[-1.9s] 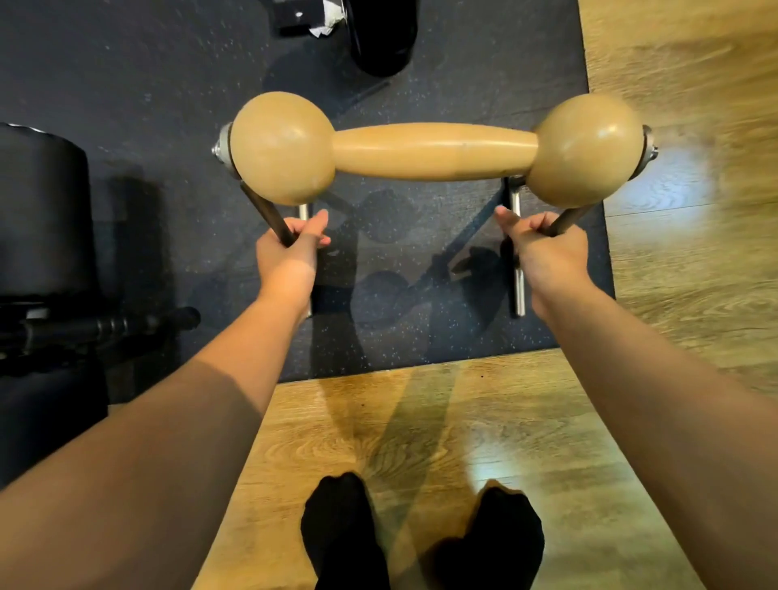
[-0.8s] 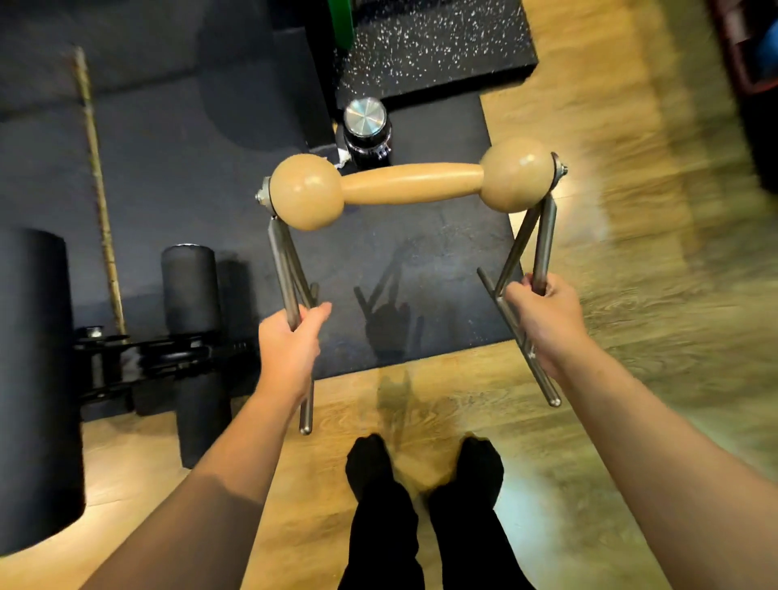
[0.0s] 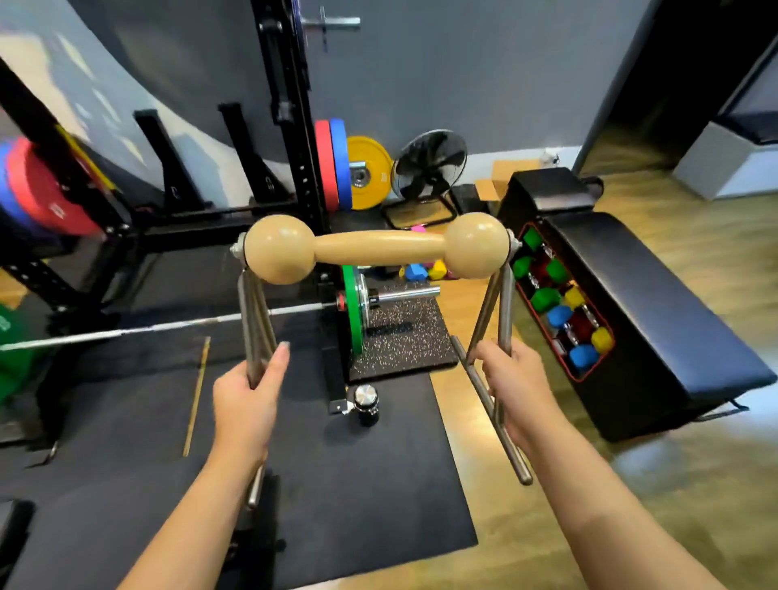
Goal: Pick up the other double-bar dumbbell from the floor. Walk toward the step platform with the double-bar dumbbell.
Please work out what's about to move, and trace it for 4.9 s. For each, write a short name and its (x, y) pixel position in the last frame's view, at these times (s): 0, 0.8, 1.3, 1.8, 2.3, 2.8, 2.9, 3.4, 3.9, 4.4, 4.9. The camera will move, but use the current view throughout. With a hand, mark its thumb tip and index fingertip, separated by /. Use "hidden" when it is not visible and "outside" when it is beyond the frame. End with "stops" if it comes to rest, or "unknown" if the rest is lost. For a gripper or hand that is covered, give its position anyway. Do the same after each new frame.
right hand: (477, 343)/(489, 348) outside unknown

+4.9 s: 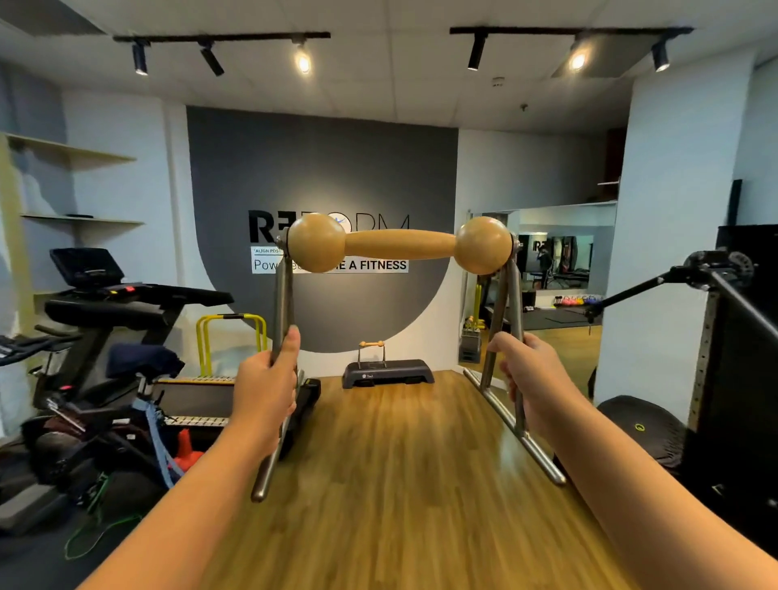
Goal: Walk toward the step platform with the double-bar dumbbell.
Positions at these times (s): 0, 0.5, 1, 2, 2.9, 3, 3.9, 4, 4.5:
wooden double-ball dumbbell on metal legs: (400, 244) (402, 242) (409, 240) (409, 245) (409, 253) (409, 254) (408, 275) (408, 279) (409, 299)
left hand: (293, 327)/(287, 370) (350, 282)/(347, 303) (376, 265)/(374, 280) (388, 262)/(388, 270) (393, 265)/(392, 271) (393, 265)/(392, 271) (398, 281)/(397, 286) (397, 283)/(396, 288) (396, 300)/(395, 304)
right hand: (489, 344)/(490, 346) (444, 291)/(445, 292) (438, 273)/(439, 275) (428, 266)/(428, 267) (424, 270)/(424, 270) (424, 270)/(424, 271) (421, 286)/(421, 285) (420, 288)/(420, 288) (420, 305)/(419, 303)

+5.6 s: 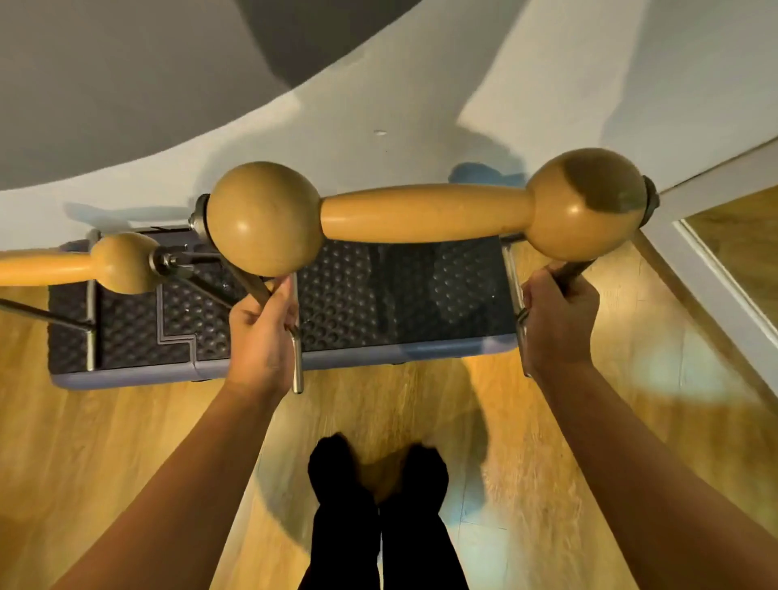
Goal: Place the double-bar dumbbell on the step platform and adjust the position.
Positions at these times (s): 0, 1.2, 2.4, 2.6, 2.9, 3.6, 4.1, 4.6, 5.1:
wooden double-ball dumbbell on metal legs: (425, 213) (419, 252) (410, 262) (403, 258) stops
left hand: (285, 280)/(280, 306) (324, 291)/(308, 316) (325, 319)/(302, 278) (313, 344)/(289, 297) (234, 306)/(242, 245) unknown
right hand: (531, 280)/(534, 298) (481, 282)/(480, 296) (462, 320)/(483, 295) (443, 326)/(473, 295) (403, 235)/(429, 191) unknown

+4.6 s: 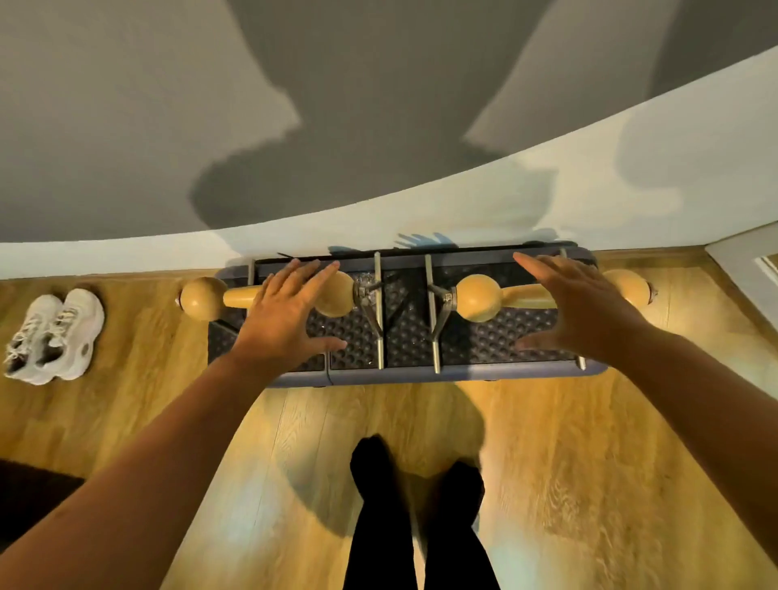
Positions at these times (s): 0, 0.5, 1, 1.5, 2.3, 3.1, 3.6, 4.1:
wooden double-ball dumbbell on metal legs: (550, 296) (550, 296) (549, 297) (539, 307) (514, 302) stops
wooden double-ball dumbbell on metal legs: (265, 297) (265, 297) (267, 296) (294, 314) (300, 304) stops
left hand: (343, 347)/(329, 262) (301, 324)/(299, 275) (299, 315)/(295, 306) (320, 330)/(316, 325) (327, 321)/(321, 316) (327, 322)/(321, 317) (331, 319)/(323, 315) (342, 329)/(337, 287)
right hand: (515, 349)/(520, 253) (504, 331)/(498, 261) (515, 312)/(520, 312) (507, 320)/(511, 320) (482, 314)/(485, 313) (484, 310)/(487, 311) (476, 314)/(485, 311) (471, 328)/(472, 286)

